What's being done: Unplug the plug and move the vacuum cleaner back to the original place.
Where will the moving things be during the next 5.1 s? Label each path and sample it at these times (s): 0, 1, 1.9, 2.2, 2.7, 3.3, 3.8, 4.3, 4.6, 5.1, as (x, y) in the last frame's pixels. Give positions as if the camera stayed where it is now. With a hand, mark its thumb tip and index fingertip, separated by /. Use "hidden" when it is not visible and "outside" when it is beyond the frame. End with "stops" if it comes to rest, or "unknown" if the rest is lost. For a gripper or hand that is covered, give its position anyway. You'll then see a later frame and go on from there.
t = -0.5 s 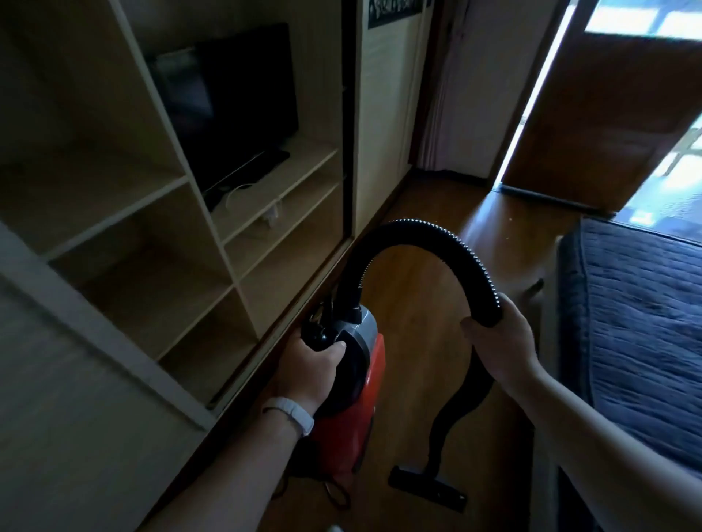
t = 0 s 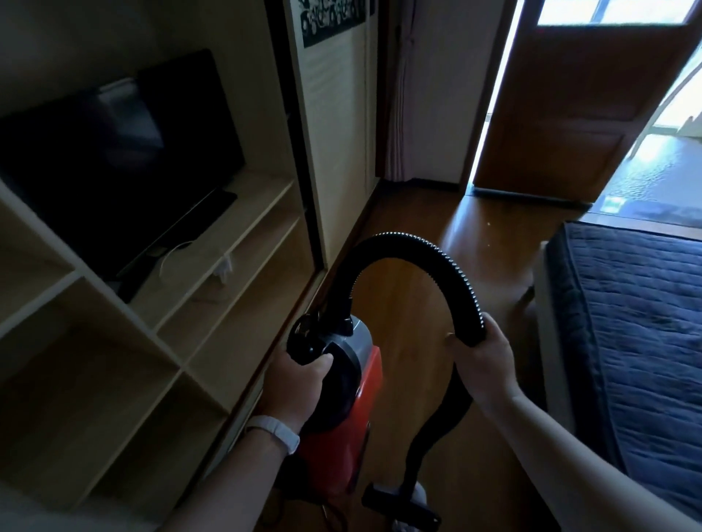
red and black vacuum cleaner with hose: (340, 406) (392, 203) (440, 135) (459, 120) (479, 100) (522, 88) (564, 82) (606, 72) (636, 73) (692, 78)
left hand: (328, 358)/(325, 367) (393, 189)/(389, 185) (440, 127)/(438, 125) (458, 112)/(456, 111) (485, 95)/(485, 94) (528, 79)/(527, 80) (572, 73)/(570, 74) (616, 71)/(616, 70) (648, 70)/(650, 69) outside/(701, 74)
right hand: (450, 341)/(459, 334) (465, 183)/(470, 178) (499, 127)/(503, 123) (512, 114)/(516, 109) (533, 91)/(536, 88) (565, 88)/(569, 89) (609, 83)/(612, 83) (653, 69)/(656, 66) (679, 73)/(683, 72) outside

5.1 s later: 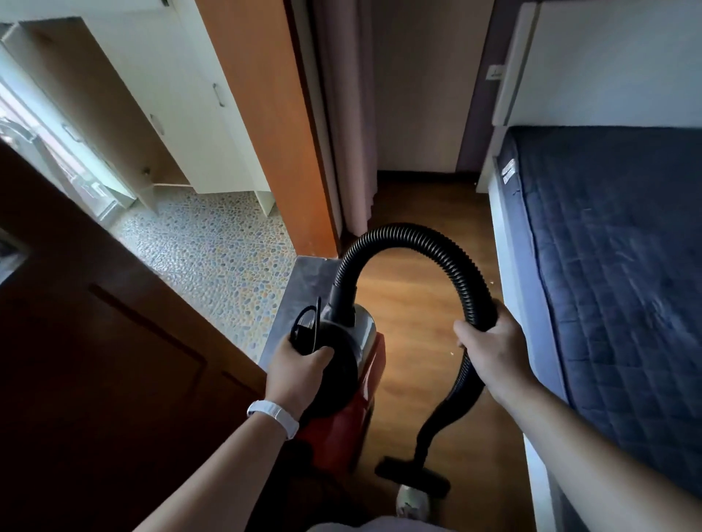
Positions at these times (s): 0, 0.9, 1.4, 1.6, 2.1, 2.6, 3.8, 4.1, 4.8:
red and black vacuum cleaner with hose: (340, 386) (393, 174) (436, 130) (448, 111) (450, 95) (442, 83) (449, 133) (442, 151) (433, 173)
left hand: (327, 350)/(318, 350) (400, 160)/(393, 153) (432, 120)/(426, 117) (442, 104)/(435, 102) (447, 90)/(440, 89) (442, 86)/(433, 87) (446, 138)/(439, 142) (441, 157)/(432, 158) (433, 175)/(424, 178)
right hand: (459, 330)/(467, 329) (502, 139)/(508, 134) (507, 104)/(515, 101) (515, 84)/(523, 77) (512, 63)/(517, 58) (496, 57)/(499, 50) (477, 115)/(479, 111) (475, 135)/(476, 132) (464, 158)/(465, 155)

